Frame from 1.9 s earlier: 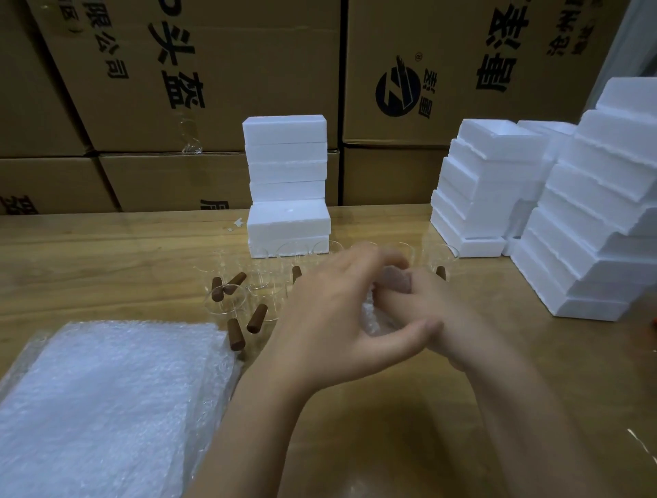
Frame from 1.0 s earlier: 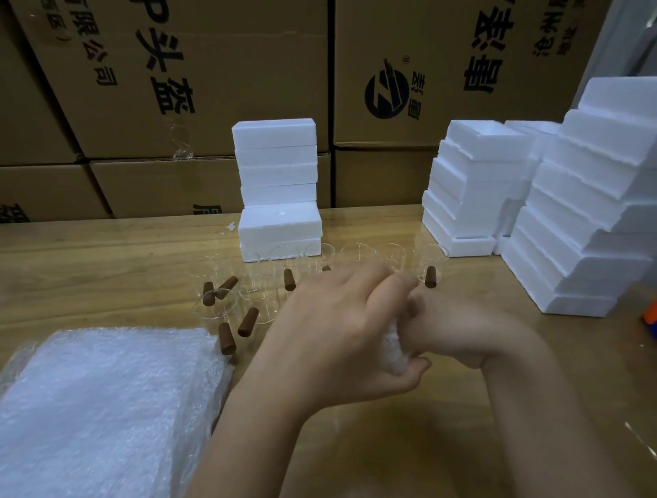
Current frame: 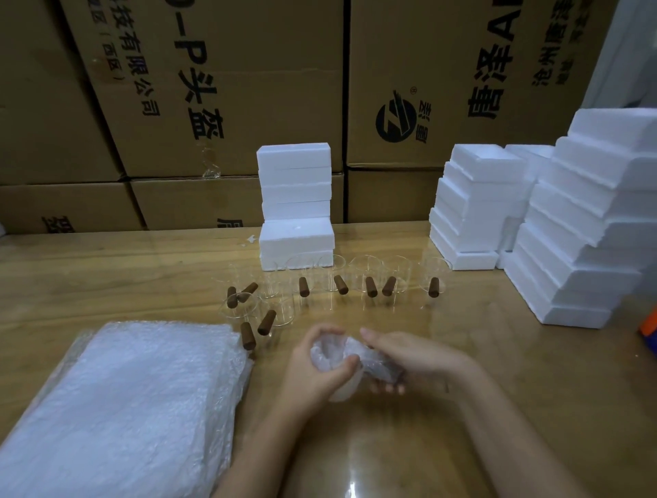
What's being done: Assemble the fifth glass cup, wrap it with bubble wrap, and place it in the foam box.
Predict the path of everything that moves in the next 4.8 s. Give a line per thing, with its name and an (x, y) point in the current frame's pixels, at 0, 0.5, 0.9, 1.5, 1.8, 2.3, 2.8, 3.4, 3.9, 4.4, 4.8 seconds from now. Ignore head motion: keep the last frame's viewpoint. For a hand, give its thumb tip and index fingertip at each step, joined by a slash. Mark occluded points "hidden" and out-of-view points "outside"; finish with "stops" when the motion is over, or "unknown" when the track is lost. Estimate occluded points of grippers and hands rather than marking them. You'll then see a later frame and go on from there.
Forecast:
bubble-wrapped glass cup: (347, 362) (352, 365) (354, 372) (356, 372) (356, 370) (341, 352) (313, 338) (357, 356) (359, 342) (346, 354) (350, 354)
white foam box base: (618, 128) (618, 128) (618, 128) (618, 128) (618, 128) (646, 94) (385, 331) (388, 380) (372, 373) stops
left hand: (360, 362)/(348, 336) (380, 388)/(345, 316) (351, 356)/(346, 332) (375, 410)/(345, 328) (368, 393)/(347, 332) (357, 374)/(332, 326) (312, 348)/(294, 317) (382, 380)/(348, 304) (318, 348)/(326, 333) (307, 349)/(324, 333) (304, 346)/(318, 331)
right hand: (355, 331)/(357, 368) (368, 340)/(369, 370) (388, 328)/(370, 338) (398, 323)/(390, 325) (591, 162)/(583, 140) (626, 133)/(646, 102) (425, 353)/(424, 349) (374, 321)/(375, 345) (377, 318)/(375, 331) (360, 327)/(365, 351) (371, 324)/(364, 317)

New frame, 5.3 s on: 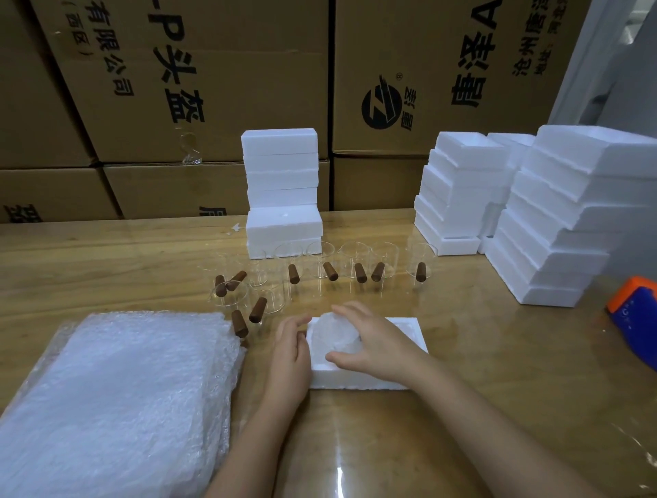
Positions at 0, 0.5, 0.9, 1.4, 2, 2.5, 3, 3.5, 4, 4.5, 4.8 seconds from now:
white foam box base: (368, 357) (366, 355) (369, 355) (371, 355) (368, 353) (368, 365) (368, 365) (368, 371) stops
white foam box lid: (598, 150) (598, 150) (598, 150) (598, 150) (541, 113) (372, 278) (369, 323) stops
left hand: (297, 333)/(313, 316) (302, 333)/(312, 308) (306, 336)/(315, 314) (311, 336)/(313, 319) (305, 335)/(311, 318) (283, 323)/(298, 312) (308, 328)/(304, 310) (306, 330)/(305, 325) (306, 327)/(307, 299) stops
right hand: (324, 353)/(327, 301) (320, 357)/(324, 303) (321, 369)/(314, 310) (516, 177)/(518, 151) (536, 169)/(558, 117) (430, 277)/(420, 271) (419, 293)/(399, 299) (407, 304)/(403, 296) (406, 303)/(400, 301) stops

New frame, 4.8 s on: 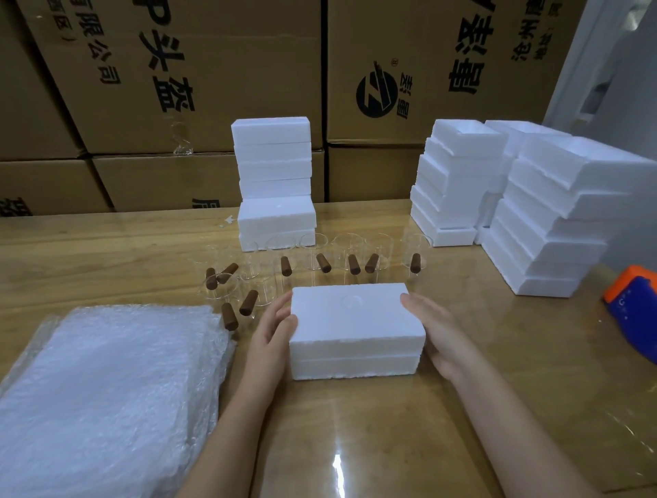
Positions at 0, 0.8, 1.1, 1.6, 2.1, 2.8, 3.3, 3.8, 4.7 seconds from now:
white foam box base: (355, 365) (353, 358) (353, 336) (352, 297) (351, 296) (349, 284) (375, 314) (403, 348) (289, 189)
white foam box lid: (355, 317) (354, 315) (355, 321) (357, 342) (356, 342) (354, 331) (352, 321) (373, 290) (282, 169)
left hand: (296, 319)/(298, 291) (304, 318)/(294, 289) (307, 330)/(292, 284) (337, 355)/(292, 276) (335, 356)/(307, 290) (332, 344)/(307, 293) (325, 315)/(307, 294) (355, 332)/(374, 290) (272, 211)/(270, 160)
right hand: (398, 296)/(393, 296) (399, 298)/(394, 284) (402, 302)/(396, 278) (390, 359)/(398, 275) (387, 363)/(389, 291) (389, 346)/(386, 304) (394, 322)/(384, 294) (416, 291)/(394, 297) (409, 310)/(399, 317)

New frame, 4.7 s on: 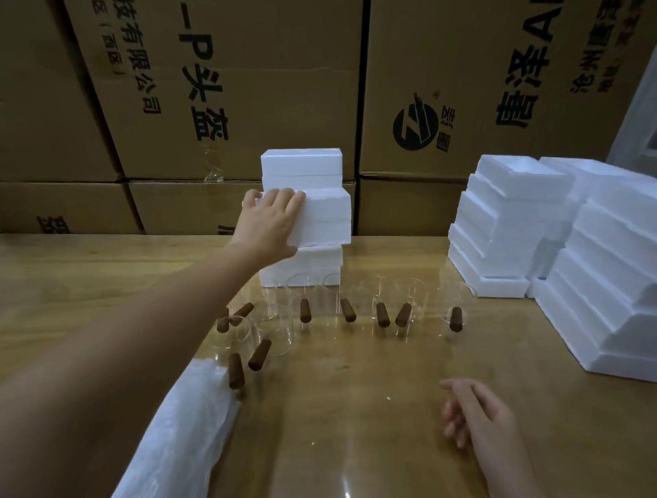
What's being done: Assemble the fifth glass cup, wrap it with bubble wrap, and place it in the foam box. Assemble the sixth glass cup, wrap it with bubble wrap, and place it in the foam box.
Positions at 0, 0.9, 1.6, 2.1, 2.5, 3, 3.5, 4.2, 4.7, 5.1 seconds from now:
white foam box base: (313, 232) (312, 237) (312, 236) (296, 242) stops
left hand: (294, 249)/(297, 194) (300, 250)/(301, 203) (296, 249)/(300, 204) (332, 242)/(333, 219) (406, 329)/(413, 340) (394, 418)/(397, 435) (382, 406)/(385, 425) (360, 399)/(364, 404) (280, 372)/(291, 392) (276, 364)/(290, 389)
right hand: (450, 383)/(436, 392) (448, 390)/(436, 397) (449, 390)/(437, 398) (446, 389)/(434, 397) (433, 398)/(421, 380) (395, 434)/(384, 426) (381, 418)/(379, 444) (376, 388)/(380, 412) (269, 359)/(257, 355) (266, 356)/(256, 366)

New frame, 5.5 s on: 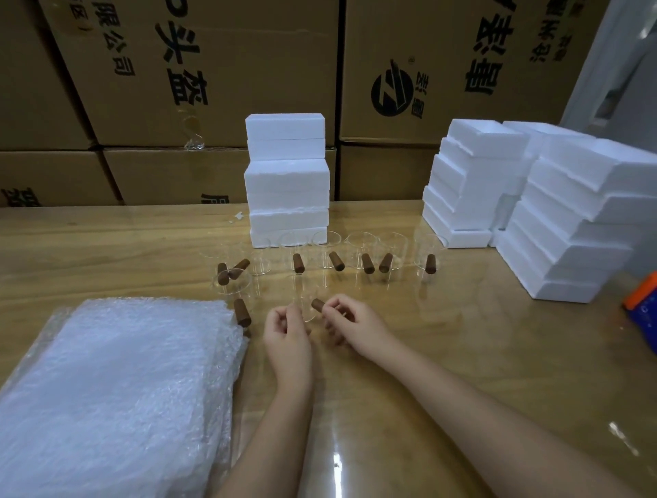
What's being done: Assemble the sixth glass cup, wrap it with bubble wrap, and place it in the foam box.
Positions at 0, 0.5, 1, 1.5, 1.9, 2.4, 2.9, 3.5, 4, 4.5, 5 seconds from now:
glass cup with wooden handle: (299, 302) (348, 304) (350, 300) (348, 293) (349, 290) (346, 295) (347, 295) (339, 299) (336, 311) (333, 314) (343, 322)
left hand: (294, 308)/(301, 319) (336, 295)/(339, 289) (356, 309)/(335, 287) (350, 309)/(331, 283) (338, 303)/(335, 282) (351, 303)/(329, 291) (344, 300)/(332, 284) (321, 289)/(336, 278) (315, 294)/(342, 300) (308, 291)/(334, 297) (324, 289)/(347, 293)
right hand: (320, 308)/(321, 317) (376, 300)/(387, 305) (374, 300)/(373, 291) (372, 299)/(362, 309) (372, 299)/(368, 315) (370, 304)/(361, 313) (370, 305)/(363, 315) (353, 312)/(349, 335) (358, 315)/(351, 286) (339, 330)/(330, 301) (354, 314)/(348, 280)

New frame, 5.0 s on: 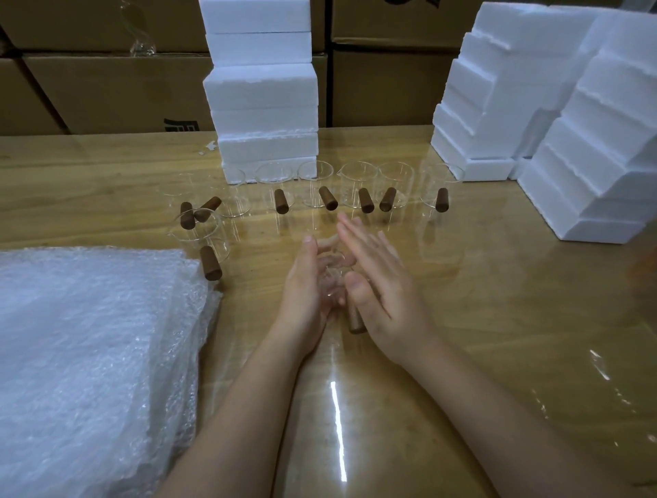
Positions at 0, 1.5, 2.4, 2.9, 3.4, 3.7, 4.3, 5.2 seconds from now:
glass cup with wooden handle: (336, 271) (321, 267) (343, 257) (373, 239) (348, 257) (356, 257) (375, 242) (360, 265)
left hand: (311, 232)/(340, 237) (292, 233)/(327, 234) (324, 233)/(333, 222) (341, 244)/(355, 221) (333, 243)/(331, 214) (355, 252)/(335, 213) (368, 258)/(354, 217) (359, 257)/(360, 237)
right hand: (348, 264)/(340, 221) (331, 283)/(322, 244) (338, 267)/(365, 228) (377, 243)/(389, 227) (347, 264)/(354, 244) (355, 257)/(359, 243) (379, 235)/(374, 238) (377, 254)/(353, 263)

